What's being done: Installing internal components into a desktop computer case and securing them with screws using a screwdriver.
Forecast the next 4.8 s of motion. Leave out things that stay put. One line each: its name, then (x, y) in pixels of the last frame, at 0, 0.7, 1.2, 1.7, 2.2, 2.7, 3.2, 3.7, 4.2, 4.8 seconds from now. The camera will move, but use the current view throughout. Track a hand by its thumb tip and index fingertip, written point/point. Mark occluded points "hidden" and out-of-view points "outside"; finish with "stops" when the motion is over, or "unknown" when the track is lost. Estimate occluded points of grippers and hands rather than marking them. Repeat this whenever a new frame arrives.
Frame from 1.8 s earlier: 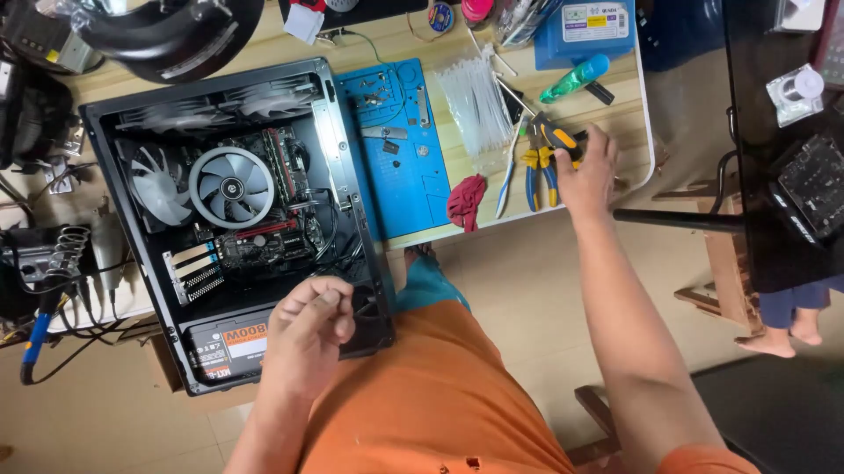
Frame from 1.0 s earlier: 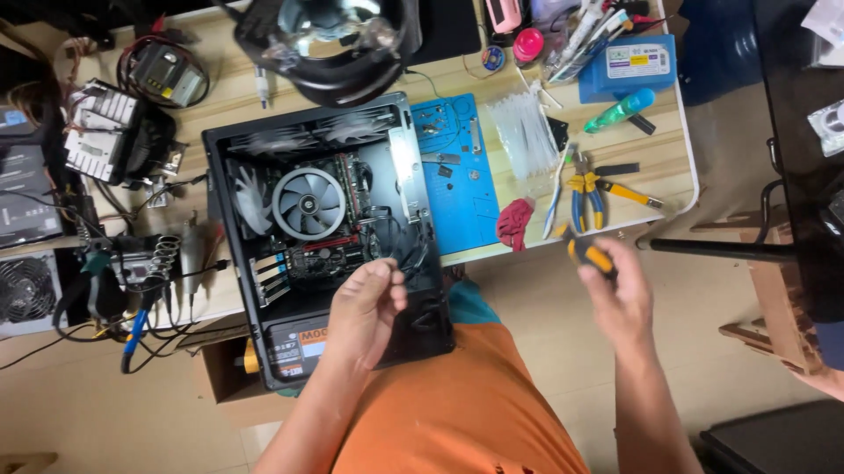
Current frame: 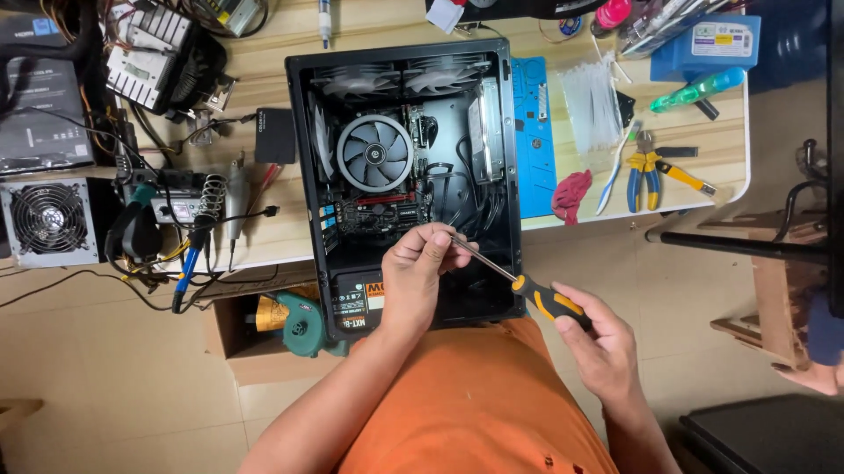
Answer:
black and yellow screwdriver: (541, 296) (589, 273) (662, 220) (631, 135) (606, 120) (571, 92) (568, 96) (563, 94) (555, 102) (568, 87)
small screw: (452, 236) (493, 205) (524, 170) (520, 121) (511, 121) (503, 123) (500, 125) (500, 125) (503, 126) (514, 123)
left hand: (445, 232)/(454, 236) (451, 192)/(497, 197) (520, 152)/(478, 128) (529, 148)/(468, 114) (527, 148)/(470, 114) (527, 149)/(468, 117) (526, 150)/(467, 118) (525, 150)/(468, 119) (526, 153)/(467, 118) (534, 174)/(469, 123)
right hand: (562, 319)/(559, 288) (606, 303)/(616, 270) (680, 242)/(714, 218) (646, 158)/(667, 116) (623, 142)/(635, 96) (591, 88)/(596, 60) (586, 95)/(591, 62) (571, 92)/(618, 72) (555, 101)/(606, 64) (555, 93)/(607, 41)

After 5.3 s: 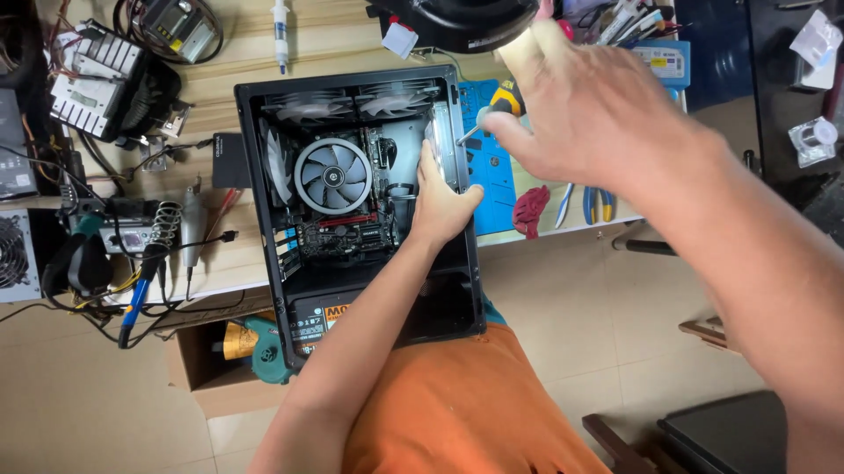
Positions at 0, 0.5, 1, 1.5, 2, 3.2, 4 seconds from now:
left hand: (475, 189)/(423, 141) (475, 190)/(423, 142) (478, 190)/(422, 140) (451, 159)/(423, 140) stops
right hand: (484, 120)/(517, 60) (484, 113)/(527, 93) (481, 109)/(531, 94) (473, 109)/(533, 92) (513, 126)/(505, 89) (491, 116)/(526, 67) (504, 116)/(496, 80)

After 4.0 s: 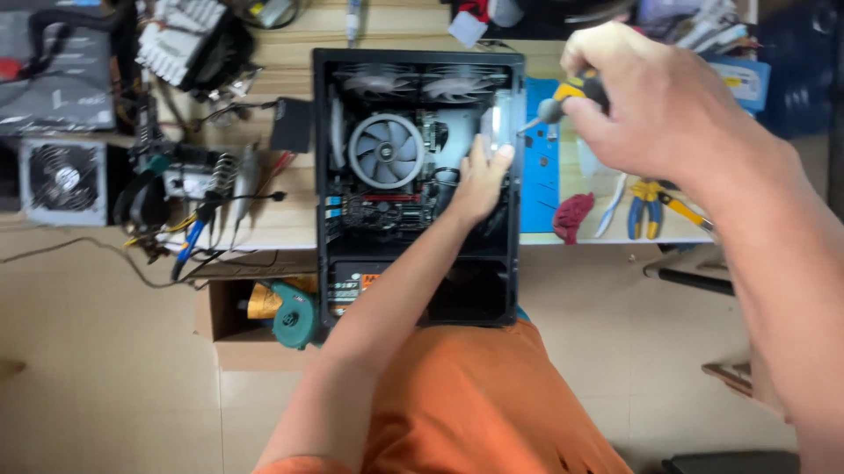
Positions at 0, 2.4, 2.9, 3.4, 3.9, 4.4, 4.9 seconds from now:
black and yellow screwdriver: (566, 96) (558, 393) (587, 378) (613, 365) (613, 379) (601, 388) (610, 370)
small dark screw: hidden hidden hidden (274, 188) (303, 180) hidden hidden
left hand: (505, 147)/(486, 135) (290, 65)/(297, 56) (276, 170)/(285, 162) (269, 192)/(270, 182) (301, 187)/(299, 176) (425, 213)/(430, 214) (597, 270)/(605, 271)
right hand: (577, 103)/(574, 66) (673, 311)/(654, 302) unknown

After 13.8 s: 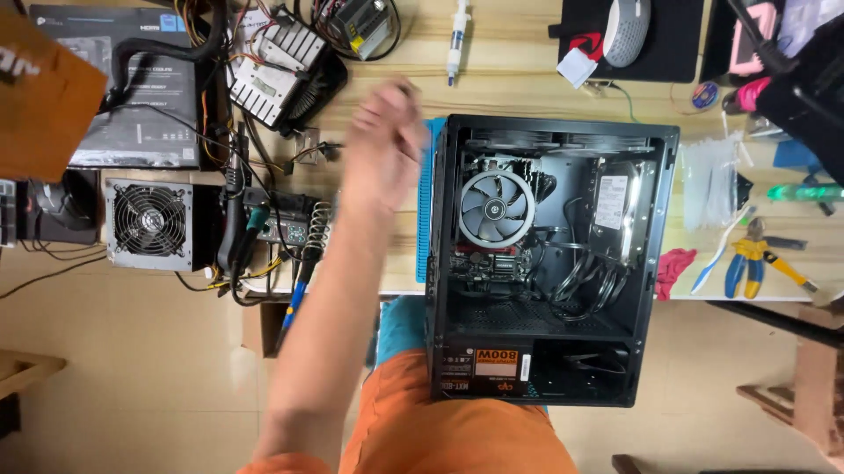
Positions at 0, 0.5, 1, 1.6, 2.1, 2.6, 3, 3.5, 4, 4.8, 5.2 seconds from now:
black and yellow screwdriver: hidden (614, 416) (654, 412) (703, 423) (696, 443) (630, 408) (628, 416) (632, 431) (630, 429) (635, 413) (638, 410)
black SSD: hidden (383, 169) (383, 169) (383, 169) (383, 169) (383, 169) (386, 170) (390, 160) (380, 159) (398, 160) (398, 160)
small red screwdriver: hidden (371, 211) (371, 211) (371, 211) (371, 211) (371, 211) (371, 211) (371, 211) (371, 211) (379, 209) (390, 218)
small dark screw: hidden (581, 268) (622, 289) hidden hidden hidden hidden hidden hidden hidden hidden
left hand: (402, 95)/(404, 98) (575, 271)/(588, 262) (616, 291)/(627, 287) (636, 341)/(636, 347) (639, 394)/(638, 396) (512, 337)/(522, 329) (371, 172)/(366, 151) (401, 189)/(372, 150) (399, 146)/(382, 142) (407, 250)/(386, 211) (348, 285)/(355, 258)

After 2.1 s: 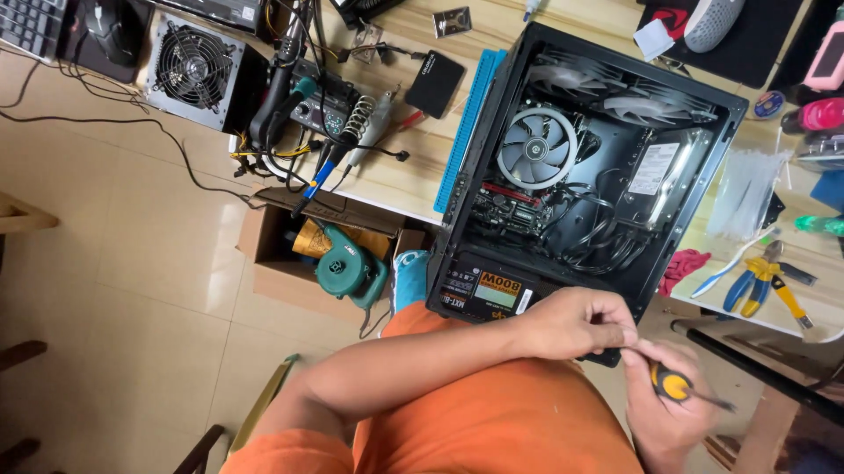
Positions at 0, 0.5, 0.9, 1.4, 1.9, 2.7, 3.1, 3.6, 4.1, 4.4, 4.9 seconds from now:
black and yellow screwdriver: (677, 387) (616, 355) (609, 368) (608, 383) (607, 381) (616, 368) (619, 367) (617, 364) (617, 366) (619, 366) (622, 373)
black SSD: (435, 84) (435, 84) (438, 86) (442, 81) (438, 66) (452, 79) stops
gray rotary tool: (373, 128) (373, 128) (373, 128) (373, 128) (373, 128) (373, 128) (373, 128) (376, 123) (409, 154) (411, 144) (392, 115)
small red screwdriver: (410, 121) (410, 121) (410, 121) (410, 121) (410, 121) (418, 125) (429, 133) stops
left hand: (633, 337)/(630, 339) (531, 243)/(542, 240) (423, 82)/(423, 61) (444, 115)/(427, 66) (462, 55)/(443, 53) (433, 177)/(424, 131) (370, 188)/(384, 164) (354, 176)/(357, 171) (392, 188)/(390, 181) (391, 180)/(393, 172) (378, 156)/(371, 153)
right hand: (631, 345)/(643, 344) (597, 347)/(593, 344) (591, 366)/(586, 356) (585, 373)/(585, 375) (583, 371)/(582, 373) (587, 361)/(587, 365) (589, 363)/(590, 366) stops

